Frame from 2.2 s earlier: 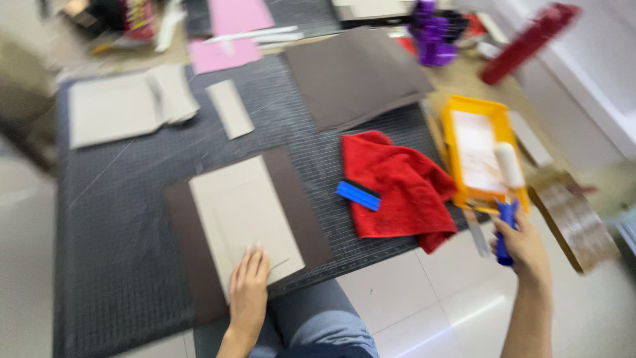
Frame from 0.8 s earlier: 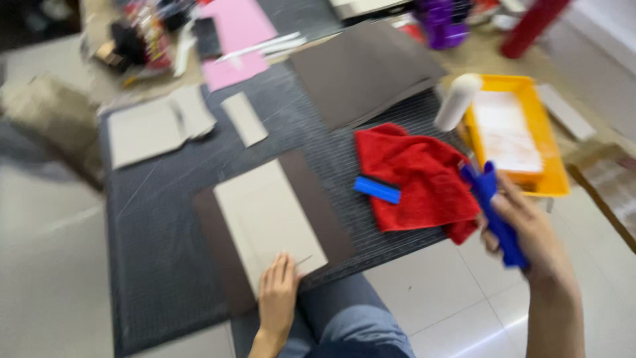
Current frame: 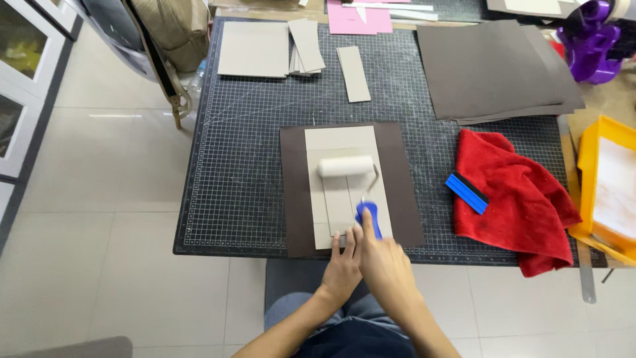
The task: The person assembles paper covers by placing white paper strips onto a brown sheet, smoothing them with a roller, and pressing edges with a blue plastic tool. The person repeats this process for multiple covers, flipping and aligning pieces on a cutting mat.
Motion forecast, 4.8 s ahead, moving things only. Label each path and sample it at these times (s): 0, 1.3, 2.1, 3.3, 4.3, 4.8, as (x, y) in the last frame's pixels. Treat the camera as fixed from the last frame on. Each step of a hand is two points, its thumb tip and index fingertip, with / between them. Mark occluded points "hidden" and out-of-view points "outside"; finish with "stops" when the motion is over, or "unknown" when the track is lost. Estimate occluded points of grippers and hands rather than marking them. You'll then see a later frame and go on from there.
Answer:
glue roller with blue handle: (366, 205) (383, 285) (369, 261) (364, 204) (356, 195) (374, 276)
left hand: (358, 259)/(361, 238) (348, 175)/(354, 177) (345, 177)/(346, 182) (344, 253)/(351, 226) (346, 250)/(350, 224) (348, 190)/(352, 184)
right hand: (367, 254)/(375, 219) (380, 306)/(376, 264) (380, 325)/(380, 276) (366, 250)/(370, 214) (354, 236)/(361, 204) (376, 320)/(376, 278)

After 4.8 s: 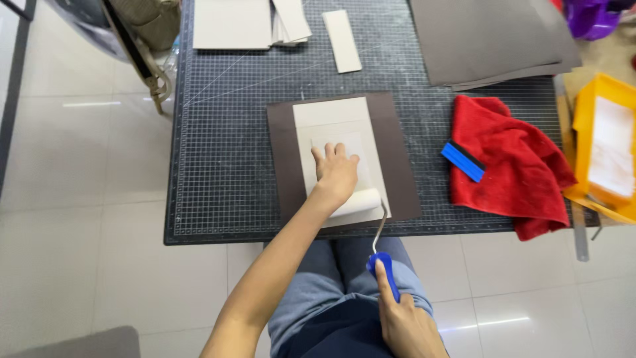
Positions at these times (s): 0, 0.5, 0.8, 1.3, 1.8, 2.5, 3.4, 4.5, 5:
glue roller with blue handle: (378, 257) (613, 205) (618, 213) (603, 202) stops
pale cardboard strip: (356, 167) (356, 167) (356, 167) (359, 175) (365, 169) (383, 190) (397, 154) (390, 153) (389, 154)
left hand: (347, 170)/(351, 164) (324, 178)/(345, 162) (328, 204)/(338, 191) (328, 212)/(338, 191) (348, 204)/(350, 188) (336, 212)/(333, 179) (369, 169)/(367, 130) stops
right hand: (381, 300)/(380, 258) (599, 231)/(615, 215) (586, 215)/(604, 207) (375, 179)/(372, 178) (381, 176)/(374, 179) (423, 216)/(430, 196) (387, 189)/(413, 167) (383, 187)/(406, 165) (390, 187)/(406, 166)

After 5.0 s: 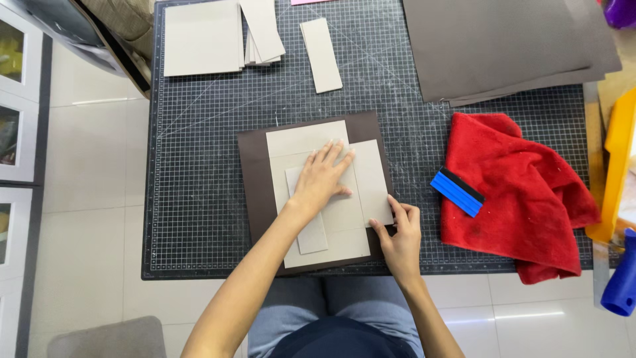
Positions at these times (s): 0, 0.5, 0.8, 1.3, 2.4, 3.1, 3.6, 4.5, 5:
pale cardboard strip: (310, 227) (310, 227) (310, 227) (310, 227) (291, 272) (259, 198) (260, 198) stops
left hand: (348, 196)/(353, 153) (349, 195)/(352, 151) (356, 190)/(352, 152) (366, 199)/(362, 157) (281, 259)/(305, 262) (283, 217)/(252, 202) stops
right hand: (372, 221)/(390, 197) (370, 222)/(389, 197) (370, 226)/(385, 199) (370, 228)/(376, 190) (322, 266)/(295, 242) (280, 183)/(272, 162) (277, 183)/(270, 165) stops

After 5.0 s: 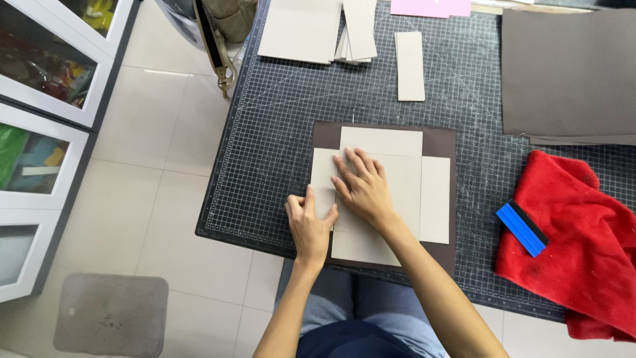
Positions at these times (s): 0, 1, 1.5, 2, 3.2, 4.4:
left hand: (336, 208)/(311, 186) (335, 208)/(311, 185) (329, 223)/(314, 197) (330, 228)/(318, 202) (334, 201)/(327, 201) (356, 248)/(355, 213)
right hand: (334, 181)/(336, 157) (336, 178)/(337, 156) (336, 176)/(336, 156) (336, 176)/(337, 156) (371, 165)/(378, 149) (454, 197)/(467, 186)

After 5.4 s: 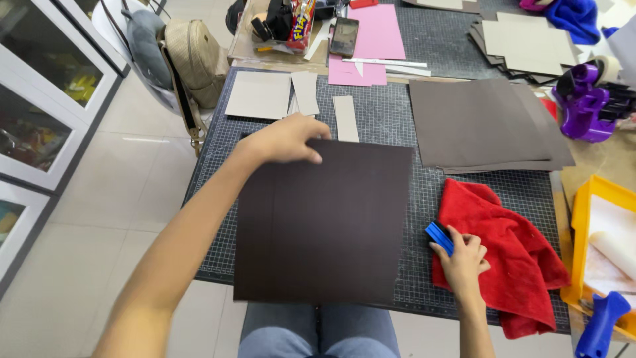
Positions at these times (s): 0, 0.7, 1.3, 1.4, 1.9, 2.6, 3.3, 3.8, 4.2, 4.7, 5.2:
blue plastic squeegee: (441, 238) (358, 214) (355, 166) (356, 167) (361, 180) (391, 221) (371, 161) (362, 164) (365, 185) (392, 240) (376, 245)
brown cover sheet with glued board: (323, 219) (321, 201) stops
left hand: (318, 160)/(327, 139) (349, 299)/(356, 250) (324, 290)/(360, 255) (324, 288)/(360, 254) (326, 287)/(359, 253) (324, 283)/(359, 250) (327, 286)/(360, 251) (327, 282)/(361, 252) (328, 287)/(362, 252) (326, 288)/(360, 253) (327, 287)/(357, 254)
right hand: (432, 246)/(449, 229) (360, 215)/(360, 195) (359, 172)/(360, 156) (359, 177)/(361, 158) (363, 185)/(365, 166) (384, 223)/(398, 210) (372, 163)/(372, 151) (362, 167)/(359, 156) (379, 194)/(365, 182) (394, 255)/(382, 235) (380, 264)/(368, 241)

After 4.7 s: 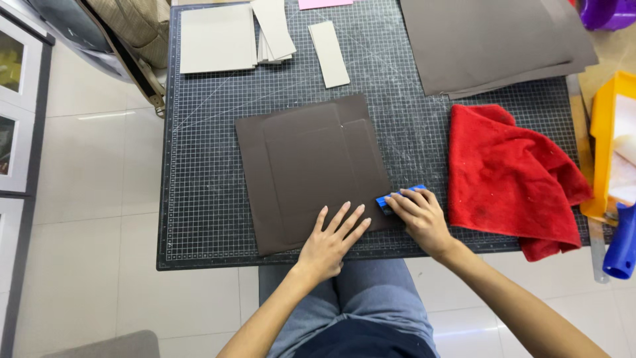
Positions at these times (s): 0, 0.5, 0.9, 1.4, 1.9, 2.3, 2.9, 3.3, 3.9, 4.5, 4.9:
blue plastic squeegee: (400, 198) (383, 207) (373, 197) (376, 93) (271, 162) (243, 168) (263, 225) (266, 225) (235, 197) (241, 140) (240, 157)
left hand: (338, 259)/(368, 219) (338, 256)/(364, 220) (340, 253)/(361, 224) (340, 252)/(362, 225) (299, 256)/(327, 234) (306, 250)/(326, 234) (310, 249)/(328, 235) (310, 248)/(330, 235) (233, 195)/(238, 188) (247, 143)/(226, 126) (247, 159)/(225, 145)
right hand: (404, 212)/(388, 195) (390, 225)/(374, 204) (374, 204)/(368, 182) (367, 103)/(372, 81) (287, 163)/(275, 142) (258, 161)/(232, 141) (266, 212)/(241, 203) (269, 216)/(246, 211) (258, 217)/(241, 199) (286, 184)/(285, 162) (288, 180)/(287, 159)

